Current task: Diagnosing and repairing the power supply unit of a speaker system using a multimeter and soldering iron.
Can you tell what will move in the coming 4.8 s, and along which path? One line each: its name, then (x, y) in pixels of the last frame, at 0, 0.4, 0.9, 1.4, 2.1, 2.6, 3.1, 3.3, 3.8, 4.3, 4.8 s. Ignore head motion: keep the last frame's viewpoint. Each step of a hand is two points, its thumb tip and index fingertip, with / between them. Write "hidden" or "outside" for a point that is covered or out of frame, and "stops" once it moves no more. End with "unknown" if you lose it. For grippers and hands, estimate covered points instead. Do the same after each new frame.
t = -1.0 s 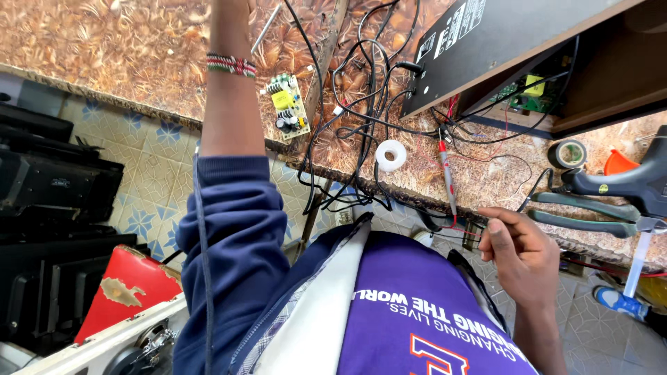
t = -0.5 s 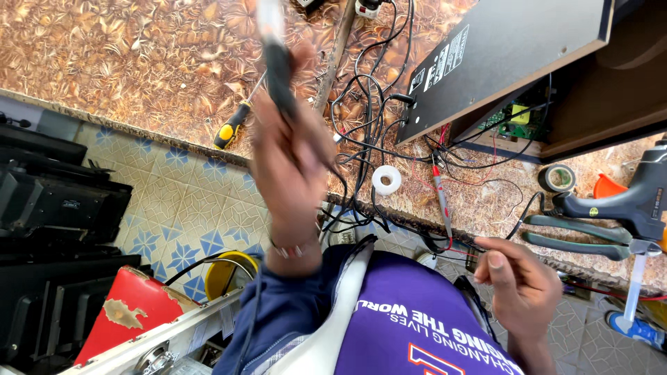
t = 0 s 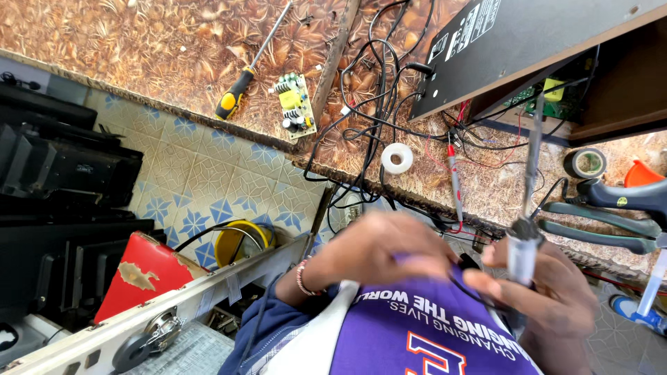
soldering iron with grey and black handle: (524, 237) (626, 298) (617, 298) (600, 251) (568, 212) (558, 197) stops
white solder wire spool: (397, 158) (400, 158) (411, 161) (452, 148) (460, 147) (453, 143) stops
left hand: (441, 278)/(447, 265) (394, 172)/(390, 149) (414, 168)/(409, 150) (483, 158)/(477, 156) (493, 141)/(488, 134) (486, 138)/(484, 134) (488, 137)/(485, 137) (488, 137)/(485, 135) (488, 135)/(484, 135) (486, 137)/(482, 135) (481, 136)/(479, 133)
right hand: (463, 278)/(494, 277) outside/(644, 311) outside/(656, 313) outside/(616, 257) (591, 234)/(578, 215) (583, 214)/(566, 197) stops

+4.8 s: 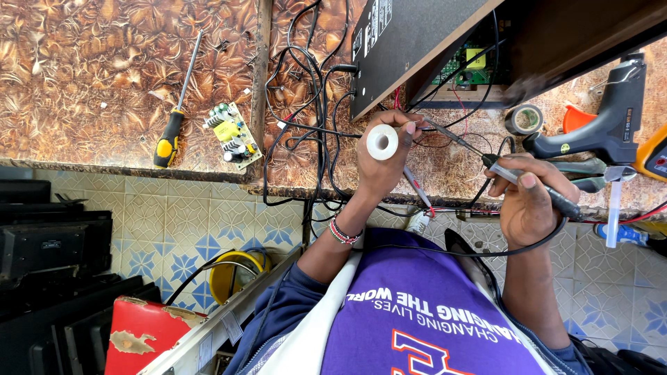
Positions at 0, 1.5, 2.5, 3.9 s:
left hand: (412, 128)/(410, 125) (425, 134)/(423, 130) stops
right hand: (524, 177)/(505, 166) (546, 175)/(515, 161) stops

